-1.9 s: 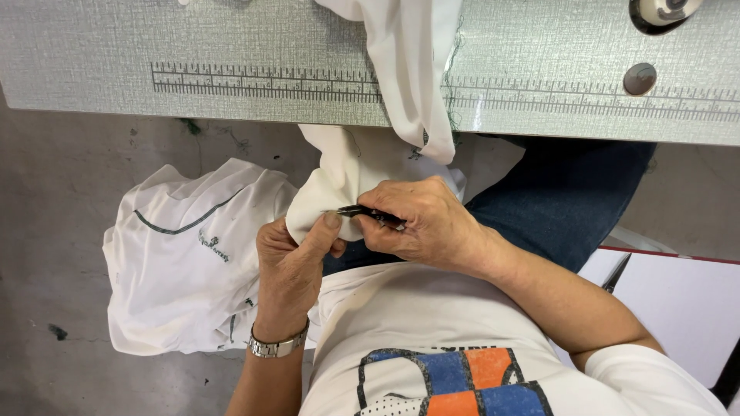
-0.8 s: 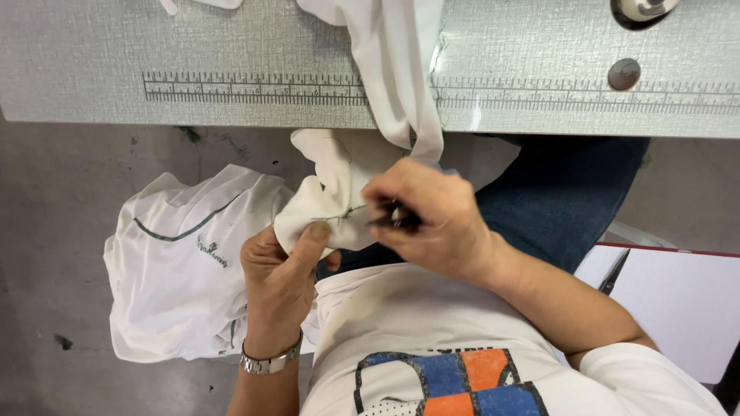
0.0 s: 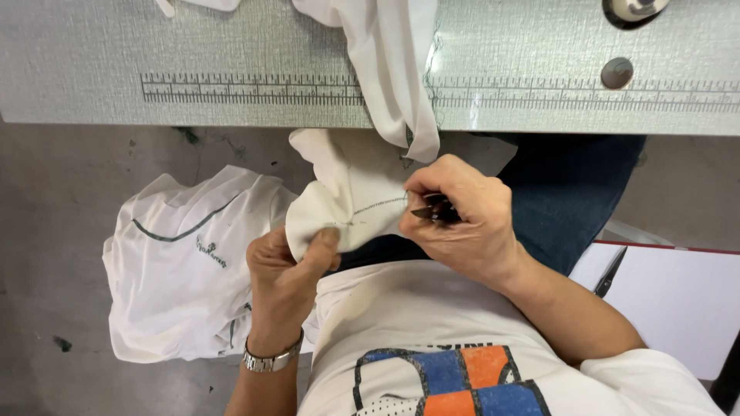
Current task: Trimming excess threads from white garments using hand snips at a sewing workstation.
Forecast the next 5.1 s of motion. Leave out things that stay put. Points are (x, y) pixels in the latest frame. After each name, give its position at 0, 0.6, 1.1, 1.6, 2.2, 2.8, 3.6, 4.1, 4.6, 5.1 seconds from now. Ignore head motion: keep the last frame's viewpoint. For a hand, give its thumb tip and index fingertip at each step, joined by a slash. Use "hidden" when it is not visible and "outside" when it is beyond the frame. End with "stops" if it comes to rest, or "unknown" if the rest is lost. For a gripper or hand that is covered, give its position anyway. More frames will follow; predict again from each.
black thread snips: (437, 210) (372, 229) (378, 242) (399, 198) (391, 232) (425, 205) (375, 214) (372, 217) (394, 208) (415, 221)
left hand: (336, 237)/(333, 250) (338, 236)/(335, 233) (307, 222)/(285, 195) (312, 230)/(325, 226) (334, 215)/(341, 229) (314, 200)/(319, 208) (322, 199)/(322, 213) (322, 209)/(328, 221) (318, 210)/(325, 221) (320, 204)/(330, 217)
right hand: (415, 188)/(407, 191) (359, 234)/(347, 224) (352, 261)/(350, 197) (362, 211)/(363, 224) (362, 222)/(359, 215) (391, 206)/(391, 193) (371, 213)/(372, 211) (362, 217)/(369, 212) (372, 213)/(377, 203) (381, 227)/(386, 223)

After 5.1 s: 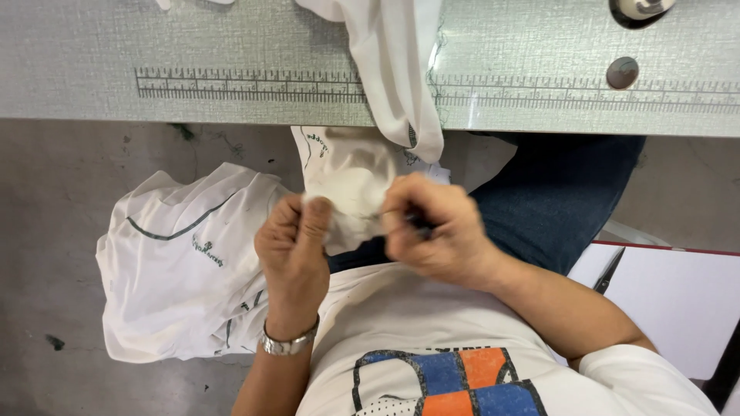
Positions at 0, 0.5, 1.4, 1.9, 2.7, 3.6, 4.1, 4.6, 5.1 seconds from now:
black thread snips: (416, 220) (392, 222) (409, 224) (368, 225) (437, 190) (399, 116) (389, 200) (430, 192) (525, 199)
white garment with green stitching: (350, 191) (348, 187) (345, 195) (343, 190) (226, 236) (233, 207) (321, 184) (361, 191) (398, 252)
left hand: (319, 201)/(329, 214) (310, 203)/(320, 213) (288, 189)/(301, 203) (305, 193)/(308, 195) (49, 211)/(47, 201) (14, 192)/(23, 220) (307, 174)/(299, 165) (373, 217)/(386, 205) (384, 263)/(389, 242)
right hand: (381, 225)/(387, 221) (367, 220)/(367, 217) (378, 226)/(375, 234) (350, 230)/(352, 213) (426, 204)/(406, 208) (372, 160)/(359, 149) (384, 207)/(367, 198) (360, 207)/(360, 189) (429, 238)/(422, 225)

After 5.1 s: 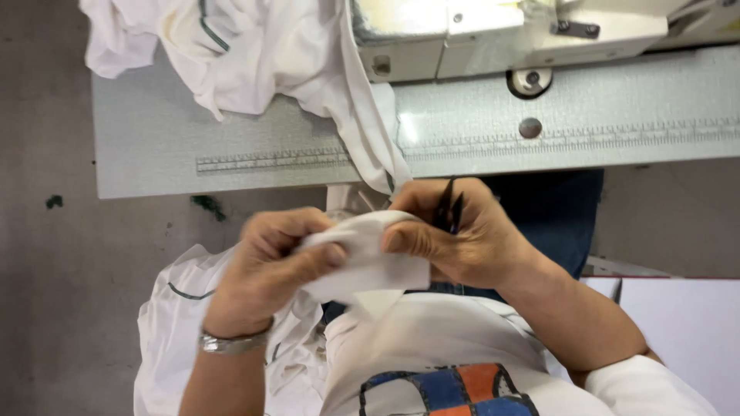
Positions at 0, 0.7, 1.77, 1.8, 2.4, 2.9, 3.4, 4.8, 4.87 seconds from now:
black thread snips: (449, 208) (432, 233) (431, 233) (431, 231) (427, 230) (427, 243) (458, 250) (457, 204) (457, 204)
white garment with green stitching: (368, 252) (386, 236) (385, 238) (385, 236) (384, 237) (385, 243) (379, 241) (391, 237) (393, 239)
left hand: (357, 258)/(362, 247) (387, 211)/(390, 218) (380, 217)/(387, 225) (380, 217)/(387, 226) (385, 219)/(392, 227) (390, 228)/(393, 239) (371, 224)/(377, 241) (374, 231)/(381, 233) (384, 238)/(392, 237)
right hand: (385, 237)/(386, 235) (416, 236)/(408, 233) (414, 234)/(408, 228) (414, 233)/(407, 227) (411, 229)/(404, 225) (414, 228)/(406, 218) (421, 255)/(422, 246) (419, 209)/(417, 222) (416, 206)/(417, 219)

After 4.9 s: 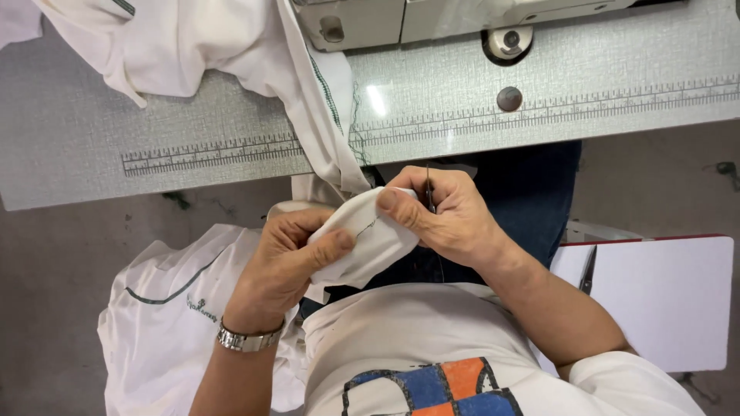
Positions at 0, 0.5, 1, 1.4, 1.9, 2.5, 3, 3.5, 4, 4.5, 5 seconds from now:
black thread snips: (430, 193) (384, 238) (374, 230) (379, 231) (382, 244) (449, 230) (425, 238) (419, 252) (392, 254) (399, 278) (423, 254)
white garment with green stitching: (361, 237) (344, 228) (343, 224) (345, 224) (345, 225) (348, 231) (348, 230) (345, 230) (343, 232) (343, 232) (338, 243)
left hand: (350, 238)/(361, 233) (331, 205)/(342, 219) (340, 206)/(348, 235) (344, 209)/(350, 235) (345, 210)/(353, 234) (331, 217)/(344, 229) (334, 214)/(349, 236) (329, 204)/(340, 241) (336, 216)/(350, 240) (353, 212)/(362, 248) (323, 228)/(323, 260)
right hand: (384, 199)/(386, 212) (370, 240)/(358, 228) (358, 232)/(361, 232) (364, 231)/(366, 241) (364, 227)/(359, 215) (412, 208)/(406, 215) (380, 238)/(384, 241) (379, 261)/(382, 264) (368, 231)/(367, 235) (372, 255)/(366, 257) (423, 253)/(400, 237)

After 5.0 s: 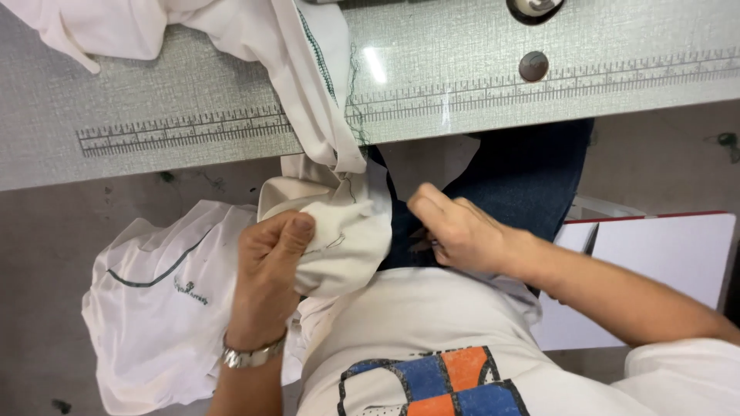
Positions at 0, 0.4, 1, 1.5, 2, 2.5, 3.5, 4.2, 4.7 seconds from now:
black thread snips: (424, 242) (391, 223) (389, 236) (400, 210) (410, 186) (419, 207) (399, 226) (383, 188) (399, 217)
white garment with green stitching: (333, 231) (335, 228) (342, 226) (345, 236) (349, 236) (344, 230) (342, 235) (318, 227) (307, 230)
left hand: (315, 215)/(317, 251) (339, 214)/(345, 234) (335, 217)/(348, 231) (366, 262)/(366, 252) (354, 233)/(361, 227) (334, 192)/(346, 217) (356, 198)/(365, 223) (381, 263)/(345, 219) (303, 214)/(309, 199)
right hand: (424, 239)/(400, 223) (398, 228)/(384, 216) (376, 237)/(375, 232) (369, 242)/(360, 192) (371, 194)/(375, 204) (418, 232)/(395, 200) (392, 227)/(387, 231) (356, 201)/(373, 228) (357, 206)/(352, 204)

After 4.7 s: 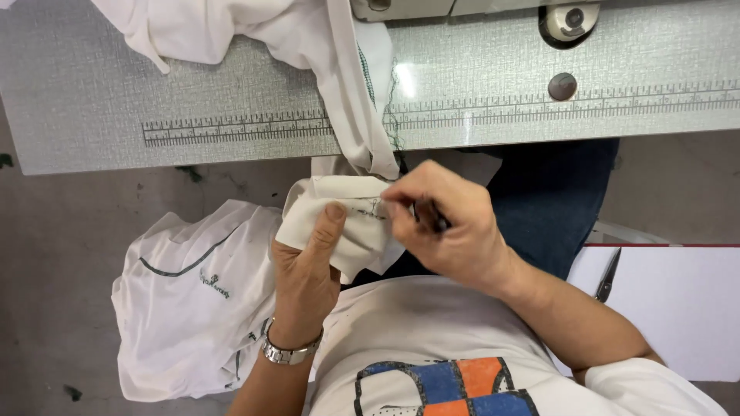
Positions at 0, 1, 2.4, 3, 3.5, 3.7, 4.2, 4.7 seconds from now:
black thread snips: (429, 215) (396, 211) (403, 226) (454, 196) (411, 216) (463, 166) (387, 235) (395, 241)
left hand: (337, 210)/(342, 197) (325, 194)/(325, 181) (340, 197)/(337, 186) (337, 196)/(335, 180) (346, 199)/(340, 182) (324, 217)/(325, 207) (302, 245)/(316, 210) (326, 229)/(321, 202)
right hand: (389, 203)/(385, 201) (384, 215)/(383, 198) (377, 209)/(371, 204) (419, 182)/(414, 192) (381, 200)/(374, 203) (423, 174)/(414, 183) (371, 219)/(370, 209) (375, 216)/(368, 201)

